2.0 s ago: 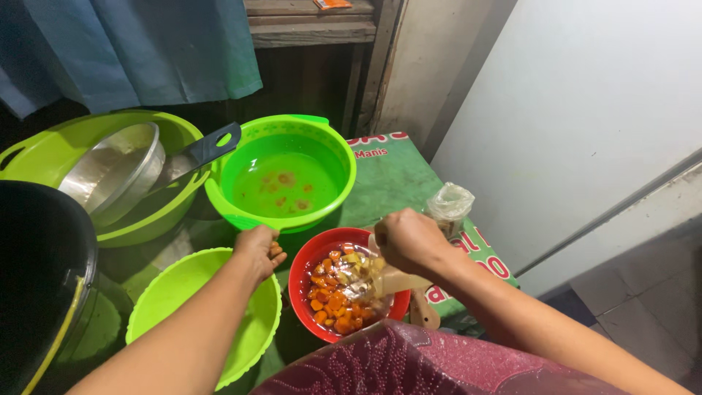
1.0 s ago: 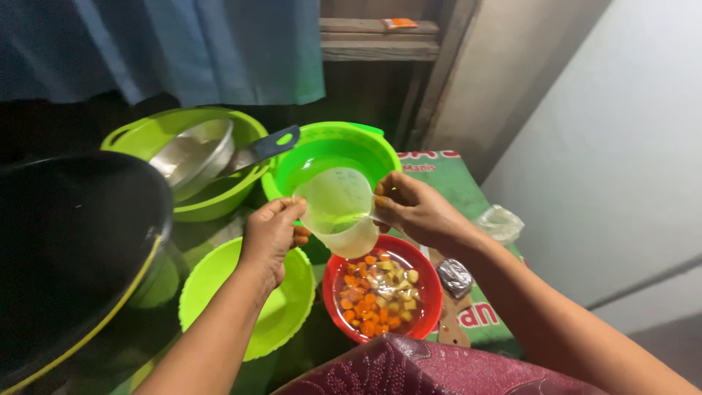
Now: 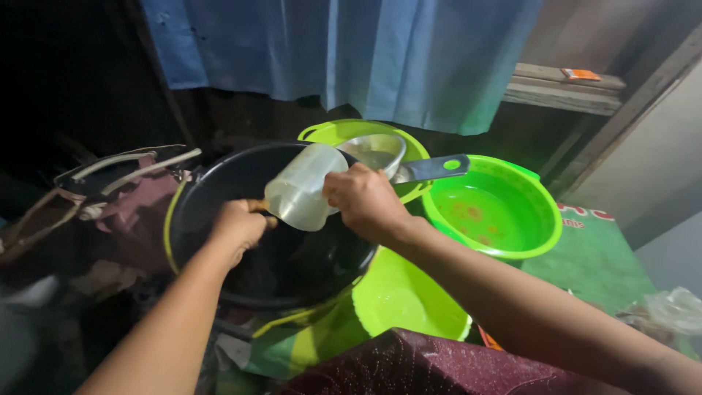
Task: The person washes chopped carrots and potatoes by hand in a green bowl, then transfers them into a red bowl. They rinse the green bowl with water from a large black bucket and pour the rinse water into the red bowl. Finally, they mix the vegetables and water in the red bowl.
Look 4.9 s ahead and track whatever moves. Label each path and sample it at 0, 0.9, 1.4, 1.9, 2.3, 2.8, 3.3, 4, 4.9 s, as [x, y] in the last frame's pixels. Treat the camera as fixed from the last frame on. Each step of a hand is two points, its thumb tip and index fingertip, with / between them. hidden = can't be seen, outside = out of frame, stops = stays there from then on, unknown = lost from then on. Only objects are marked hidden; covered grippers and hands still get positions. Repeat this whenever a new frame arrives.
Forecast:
clear plastic measuring jug: [304, 188] [299, 242] [296, 229] [336, 185] [473, 177] [624, 276] [630, 337] [621, 335] [485, 204]
left hand: [271, 224]/[271, 208] [273, 248]/[273, 238] [264, 201]/[260, 199] [301, 133]/[299, 133] [447, 111]/[435, 111] [595, 239]/[585, 237] [579, 324]/[579, 324] [576, 332]/[575, 326] [456, 175]/[442, 185]
right hand: [339, 200]/[329, 197] [323, 234]/[320, 231] [326, 220]/[326, 216] [384, 179]/[384, 171] [544, 165]/[540, 160] [699, 274]/[689, 268] [688, 326]/[674, 318] [687, 323]/[667, 315] [549, 200]/[541, 188]

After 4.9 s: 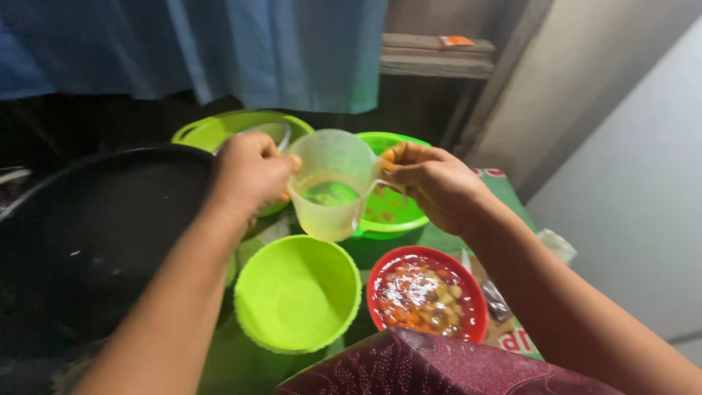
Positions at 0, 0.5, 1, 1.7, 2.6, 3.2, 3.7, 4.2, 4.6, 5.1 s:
clear plastic measuring jug: [330, 184] [184, 170] [203, 215] stops
chopped carrots and potatoes: [423, 298] [423, 298] [423, 298] [423, 298] [415, 302] [420, 298] [425, 304] [420, 296] [423, 307] [422, 317]
left hand: [297, 160]/[283, 172] [146, 145]/[124, 160] [168, 197]/[157, 210] [169, 181]/[152, 188] [420, 353]/[402, 280] [410, 325]/[407, 297] [421, 344]/[408, 274] [415, 338]/[409, 287] [418, 303]/[402, 279] [414, 350]/[408, 283]
right hand: [386, 171]/[380, 161] [242, 162]/[240, 157] [248, 204]/[253, 198] [275, 208]/[276, 197] [430, 340]/[421, 299] [420, 314]/[426, 281] [433, 328]/[417, 269] [429, 337]/[423, 279] [434, 290]/[426, 265] [427, 340]/[408, 273]

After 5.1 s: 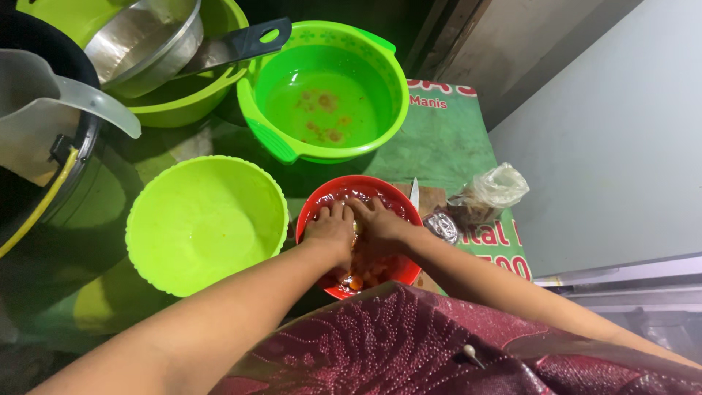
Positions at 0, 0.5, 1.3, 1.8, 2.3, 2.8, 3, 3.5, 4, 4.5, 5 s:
chopped carrots and potatoes: [358, 244] [357, 235] [355, 233] [357, 226] [358, 238] [354, 230] [355, 227] [357, 226] [358, 230] [359, 237] [356, 226]
left hand: [342, 278]/[345, 210] [351, 238]/[340, 210] [344, 273]/[347, 204] [352, 227]/[335, 200] [346, 277]/[338, 199] [351, 237]/[334, 212] [362, 231]/[339, 203] [343, 280]/[343, 204] [351, 243]/[344, 213] [350, 259]/[338, 194] [350, 253]/[338, 213]
right hand: [358, 268]/[347, 199] [369, 238]/[360, 214] [363, 277]/[355, 204] [364, 235]/[358, 203] [370, 265]/[352, 196] [364, 237]/[358, 217] [371, 221]/[362, 201] [368, 279]/[359, 200] [367, 247]/[352, 216] [367, 252]/[348, 188] [366, 252]/[362, 215]

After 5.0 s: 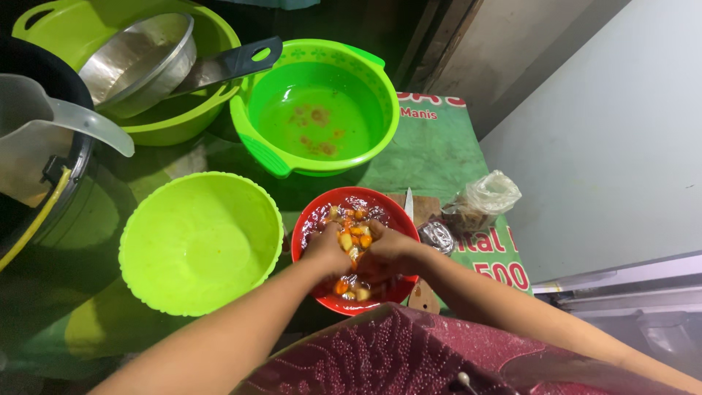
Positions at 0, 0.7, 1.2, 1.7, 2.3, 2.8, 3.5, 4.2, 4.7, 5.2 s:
chopped carrots and potatoes: [353, 241] [356, 257] [353, 244] [359, 254] [356, 244] [353, 250] [352, 238] [359, 255] [355, 242] [357, 253]
left hand: [348, 268]/[335, 228] [343, 281]/[336, 213] [347, 264]/[335, 225] [354, 246]/[336, 198] [346, 283]/[339, 223] [356, 226]/[337, 209] [343, 282]/[342, 231] [347, 267]/[335, 206] [349, 273]/[338, 224] [358, 221]/[344, 227]
right hand: [363, 268]/[359, 230] [357, 264]/[342, 204] [361, 259]/[360, 225] [361, 236]/[353, 192] [362, 281]/[357, 229] [365, 223]/[359, 194] [357, 279]/[359, 231] [361, 263]/[343, 197] [357, 261]/[353, 231] [360, 215]/[360, 211]

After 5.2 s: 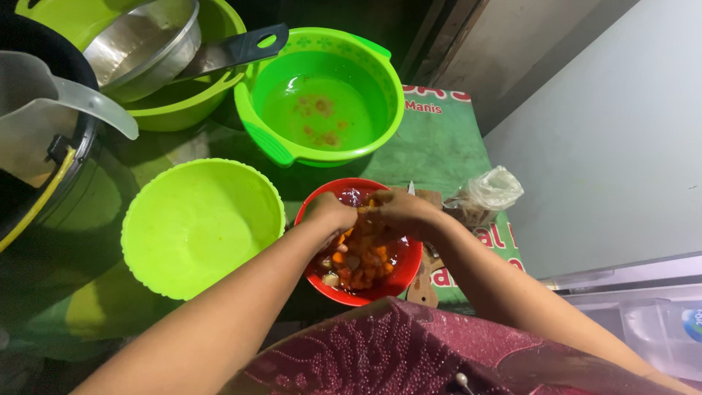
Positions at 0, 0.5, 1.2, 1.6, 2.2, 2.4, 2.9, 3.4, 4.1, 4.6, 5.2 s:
chopped carrots and potatoes: [358, 248] [360, 253] [346, 233] [355, 242] [355, 237] [356, 232] [354, 239] [352, 238] [352, 246] [355, 237] [351, 245]
left hand: [360, 216]/[346, 222] [355, 233]/[338, 200] [350, 254]/[334, 218] [344, 230]/[339, 213] [350, 287]/[346, 214] [350, 280]/[343, 215] [345, 227]/[342, 219] [348, 266]/[341, 217] [339, 217]/[326, 201] [343, 251]/[341, 222] [333, 229]/[340, 212]
right hand: [362, 211]/[362, 206] [368, 240]/[364, 196] [353, 252]/[350, 228] [364, 231]/[353, 215] [377, 288]/[360, 215] [363, 276]/[363, 226] [375, 225]/[363, 206] [360, 271]/[349, 214] [382, 217]/[371, 200] [362, 254]/[356, 231] [380, 220]/[361, 216]

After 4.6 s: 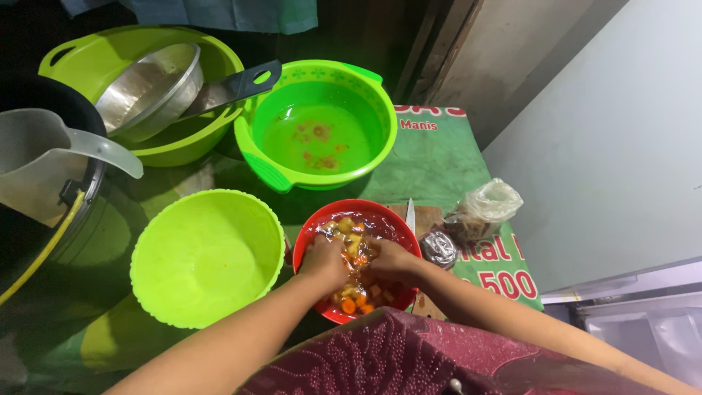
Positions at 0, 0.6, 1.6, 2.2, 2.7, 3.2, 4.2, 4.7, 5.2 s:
lime green scalloped bowl: [207, 258] [207, 258] [207, 258] [207, 258] [207, 258] [203, 255] [210, 231] [214, 247] [206, 237]
chopped carrots and potatoes: [354, 257] [349, 265] [356, 259] [357, 264] [338, 276] [349, 266] [355, 257] [348, 271] [329, 282]
left hand: [342, 273]/[339, 243] [331, 251]/[337, 234] [304, 252]/[308, 242] [267, 258]/[266, 244] [231, 269]/[234, 253] [226, 329]/[235, 295] [225, 275]/[211, 269] [181, 291]/[129, 263] [175, 283]/[141, 258]
right hand: [360, 274]/[355, 251] [375, 239]/[357, 236] [377, 224]/[379, 227] [357, 232]/[356, 227] [315, 212]/[306, 213] [267, 256]/[261, 244] [319, 271]/[320, 259] [346, 239]/[336, 241] [301, 208]/[295, 203]

